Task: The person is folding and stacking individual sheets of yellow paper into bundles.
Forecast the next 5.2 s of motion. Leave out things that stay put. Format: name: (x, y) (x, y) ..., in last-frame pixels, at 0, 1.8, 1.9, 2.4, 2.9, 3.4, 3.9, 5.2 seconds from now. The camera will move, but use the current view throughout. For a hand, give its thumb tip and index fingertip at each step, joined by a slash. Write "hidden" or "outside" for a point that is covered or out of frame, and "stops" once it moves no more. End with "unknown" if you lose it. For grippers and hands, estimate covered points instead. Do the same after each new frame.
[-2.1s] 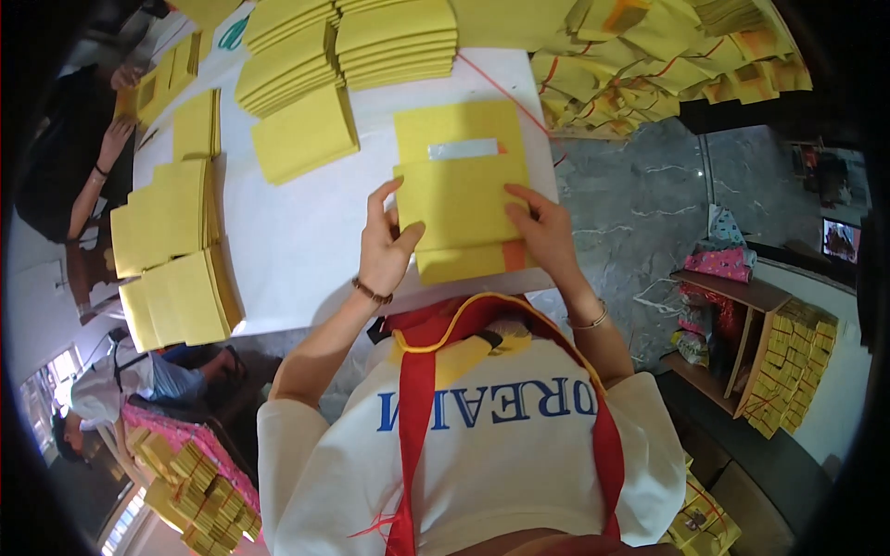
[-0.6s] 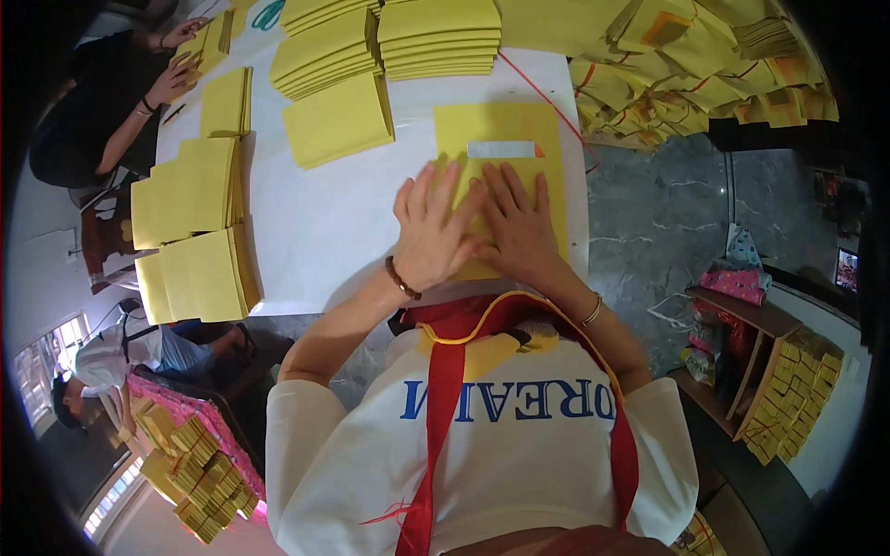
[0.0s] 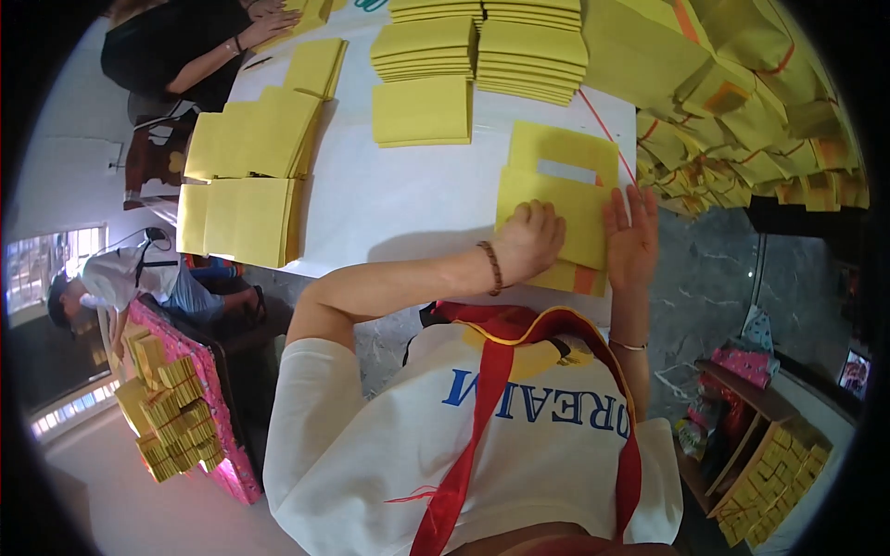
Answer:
bundle of yellow paper sheets: (553, 215) (421, 109) stops
bundle of yellow paper sheets: hidden (557, 204) (557, 204) (557, 207) (555, 208) (554, 210) (557, 211) (548, 221)
left hand: (539, 247)/(561, 220) (532, 285)/(556, 266) (532, 285)/(556, 266) (544, 258)/(543, 252) (538, 250)/(535, 251) (537, 249)/(534, 251) (509, 276)/(548, 220) (514, 215)/(510, 195)
right hand: (643, 210)/(649, 187) (605, 231)/(600, 221) (605, 231)/(599, 221) (609, 227)/(602, 213) (608, 226)/(602, 212) (607, 226)/(602, 212) (593, 245)/(594, 233) (584, 244)/(596, 218)

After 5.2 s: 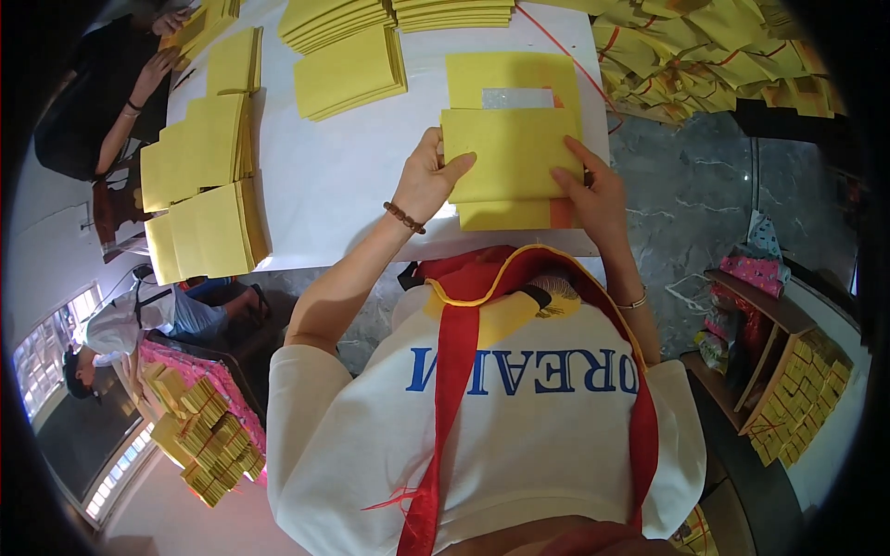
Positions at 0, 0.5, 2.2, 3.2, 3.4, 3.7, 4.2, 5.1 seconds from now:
bundle of yellow paper sheets: (510, 154) (511, 152) (355, 63) (347, 66) stops
left hand: (470, 156)/(462, 135) (536, 187)/(540, 137) (340, 88)/(345, 65) (427, 138)/(446, 105) (504, 227)/(526, 204) (510, 207)/(512, 197) (506, 194)/(504, 192) (508, 178)/(504, 183)
right hand: (556, 171)/(564, 141) (554, 171)/(563, 141) (623, 152)/(621, 136) (587, 159)/(585, 142) (581, 157)/(579, 140) (581, 159)/(579, 139) (579, 158)/(579, 140) (587, 163)/(582, 145)

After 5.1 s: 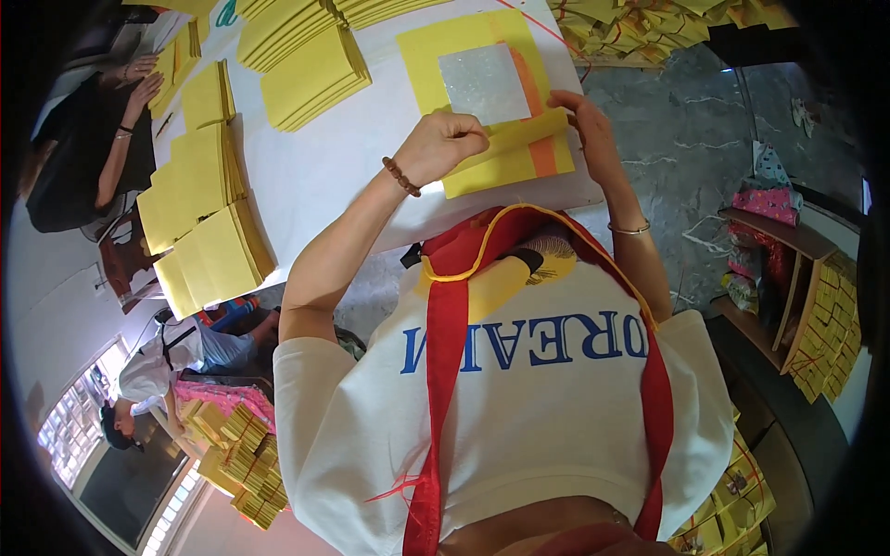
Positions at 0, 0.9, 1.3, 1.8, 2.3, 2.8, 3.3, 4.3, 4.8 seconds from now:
bundle of yellow paper sheets: (485, 106) (491, 129) (483, 106) (481, 101) (481, 100) (478, 100) (477, 100) (319, 73) (310, 75)
left hand: (480, 144)/(479, 150) (443, 173)/(459, 151) (446, 130)/(443, 116) (441, 114)/(400, 72) (486, 127)/(478, 69) (502, 153)/(510, 113) (500, 140)/(508, 104) (323, 104)/(320, 70) (324, 107)/(311, 64)
right hand: (559, 113)/(550, 97) (558, 163)/(543, 148) (538, 122)/(539, 88) (536, 111)/(540, 83) (535, 109)/(540, 84) (498, 165)/(499, 117) (550, 120)/(542, 93) (505, 232)/(475, 247) (499, 544)/outside

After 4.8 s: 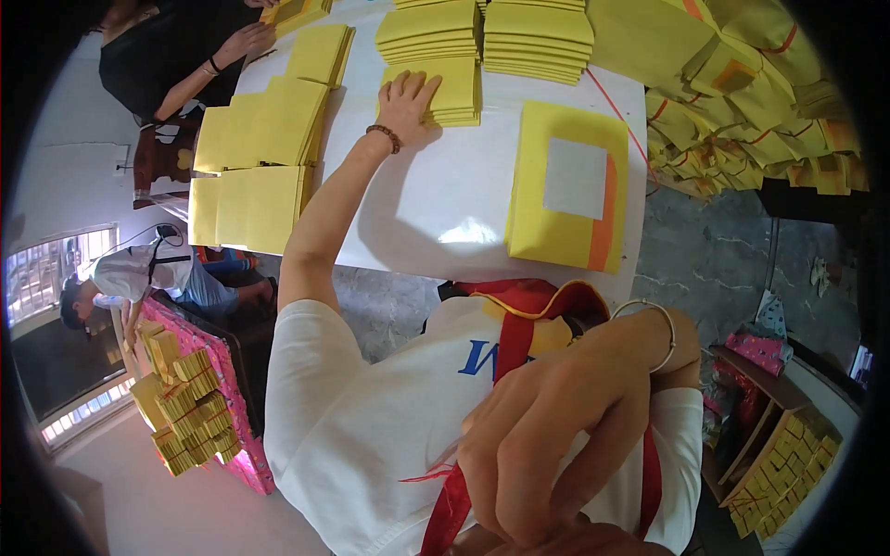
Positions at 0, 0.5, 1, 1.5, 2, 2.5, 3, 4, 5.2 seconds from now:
left hand: (429, 121)/(438, 78) (518, 202)/(548, 180) (545, 262)/(565, 244) (552, 232)/(547, 231) (554, 227)/(547, 231) (548, 209)/(546, 214) (541, 223)/(540, 229) (548, 264)/(577, 243) (561, 230)/(560, 227)
right hand: (583, 518)/(536, 536) (661, 504)/(638, 526) (624, 224)/(624, 216) (621, 222)/(618, 212) (621, 220)/(619, 211) (632, 224)/(623, 211) (611, 234)/(613, 215) (612, 228)/(615, 218) (648, 225)/(636, 217)

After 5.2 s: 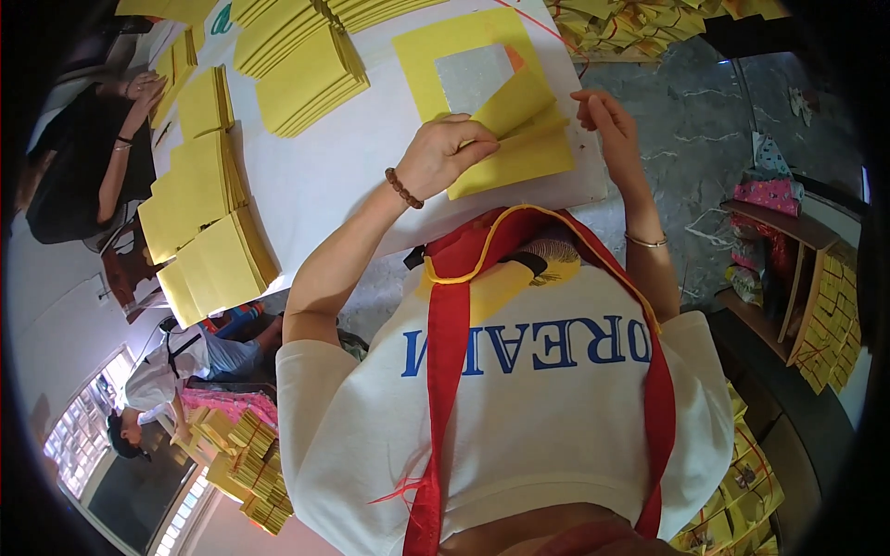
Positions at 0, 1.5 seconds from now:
right hand: (586, 102)/(571, 99) (557, 108)/(559, 84)

